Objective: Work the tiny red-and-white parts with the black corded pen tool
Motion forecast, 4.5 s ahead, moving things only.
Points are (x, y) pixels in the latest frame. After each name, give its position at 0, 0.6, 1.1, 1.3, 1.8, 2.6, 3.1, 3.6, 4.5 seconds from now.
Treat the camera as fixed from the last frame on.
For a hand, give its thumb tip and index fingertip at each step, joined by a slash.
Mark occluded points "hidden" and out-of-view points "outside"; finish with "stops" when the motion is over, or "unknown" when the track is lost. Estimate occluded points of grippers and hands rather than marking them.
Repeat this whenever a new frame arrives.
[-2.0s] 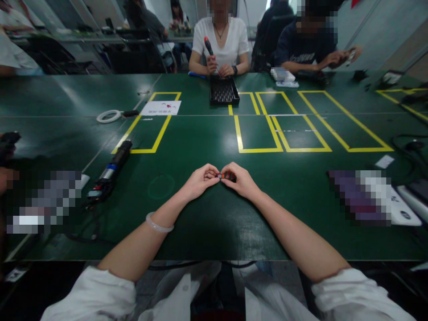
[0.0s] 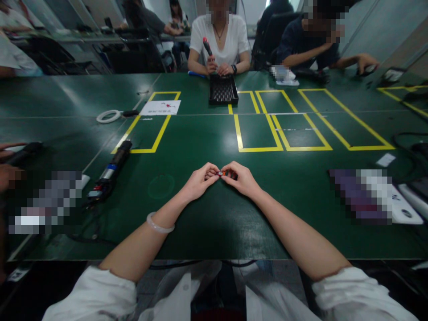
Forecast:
black corded electric screwdriver: (111, 172) (111, 172) (112, 170) (113, 170) (176, 155) (227, 157) (228, 159) (230, 158) (232, 158)
left hand: (220, 177)/(220, 174) (183, 175)/(185, 164) unknown

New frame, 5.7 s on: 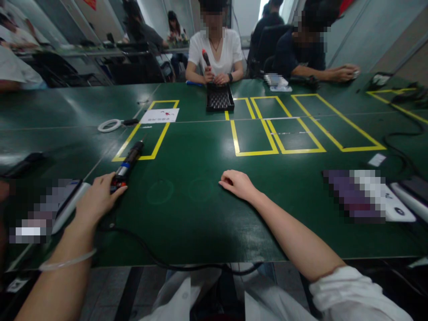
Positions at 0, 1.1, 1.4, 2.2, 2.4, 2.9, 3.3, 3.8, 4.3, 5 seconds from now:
left hand: (126, 185)/(115, 175) (216, 175)/(215, 170) (219, 178)/(218, 177) (217, 180)/(216, 176) (216, 179)/(215, 175) (217, 181)/(215, 177) (217, 182)/(216, 178) (217, 180)/(215, 177) (187, 167)/(186, 159) unknown
right hand: (221, 183)/(224, 184) (219, 184)/(219, 180) (218, 183)/(219, 177) (218, 179)/(220, 178) (218, 181)/(219, 179) stops

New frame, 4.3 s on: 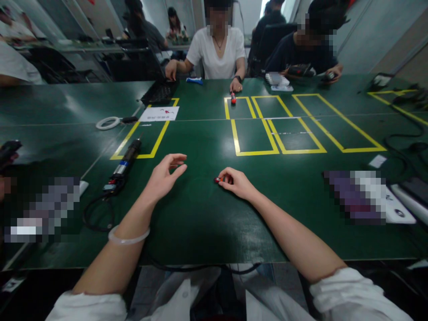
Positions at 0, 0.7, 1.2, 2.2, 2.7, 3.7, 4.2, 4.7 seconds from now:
black corded electric screwdriver: (124, 165) hidden hidden (217, 162) (224, 162) (225, 162) (203, 164) (165, 169)

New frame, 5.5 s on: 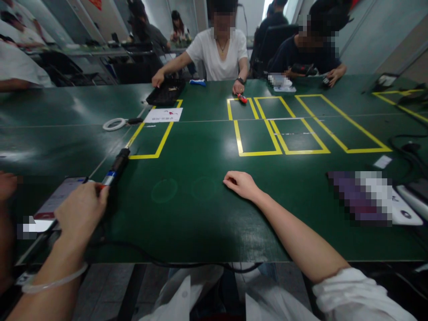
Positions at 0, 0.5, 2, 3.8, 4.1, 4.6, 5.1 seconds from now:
black corded electric screwdriver: (111, 175) (113, 176) (113, 176) (112, 177) (113, 176) (166, 163) (226, 161)
tiny red-and-white part: hidden (214, 172) (221, 176) (219, 181) (219, 181) (219, 181) (223, 178)
left hand: (112, 188)/(105, 189) (214, 175)/(215, 170) (220, 178)/(219, 175) (111, 197)/(99, 194) (116, 196)/(105, 192) (164, 186)/(157, 175) (216, 182)/(218, 168)
right hand: (225, 182)/(226, 184) (225, 178)/(225, 178) (223, 181)/(223, 174) (223, 184)/(222, 180) (223, 183)/(222, 180) (223, 184)/(223, 180) (225, 180)/(227, 179)

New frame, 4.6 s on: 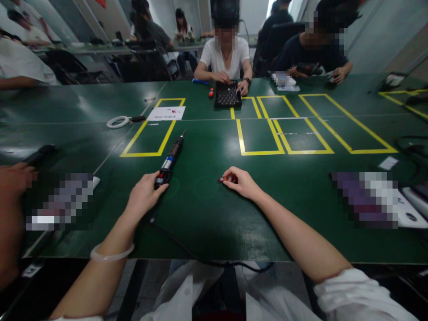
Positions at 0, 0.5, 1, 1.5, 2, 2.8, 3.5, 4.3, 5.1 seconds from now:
black corded electric screwdriver: (169, 160) (229, 160) (234, 160) (233, 160) (234, 159) (231, 159) (153, 166) (117, 169) (118, 171)
tiny red-and-white part: (221, 179) (225, 177) hidden hidden hidden hidden hidden hidden (207, 168)
left hand: (167, 183)/(160, 172) (218, 181)/(220, 166) (220, 181)/(223, 167) (220, 182)/(223, 167) (226, 182)/(222, 168) (222, 179)/(213, 173) (150, 185)/(137, 185) (120, 185)/(103, 185) (208, 169)/(211, 163)
right hand: (225, 183)/(225, 179) (227, 179)/(229, 178) (228, 181)/(227, 179) (229, 177)/(226, 178) stops

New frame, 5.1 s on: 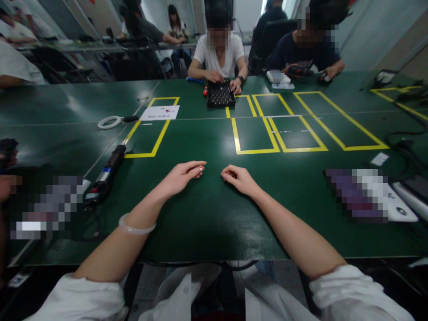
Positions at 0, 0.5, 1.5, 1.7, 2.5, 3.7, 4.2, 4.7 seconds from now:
black corded electric screwdriver: (106, 174) (106, 174) (106, 174) (106, 174) (106, 174) (106, 174) (106, 174) (116, 172)
tiny red-and-white part: (201, 169) (218, 175) (218, 175) (218, 175) (218, 174) (218, 177) stops
left hand: (202, 169)/(205, 163) (218, 170)/(221, 173) (221, 178)/(218, 175) (220, 178)/(218, 174) (220, 178)/(218, 173) (194, 164)/(196, 159) (108, 195)/(96, 190) (117, 192)/(109, 186)

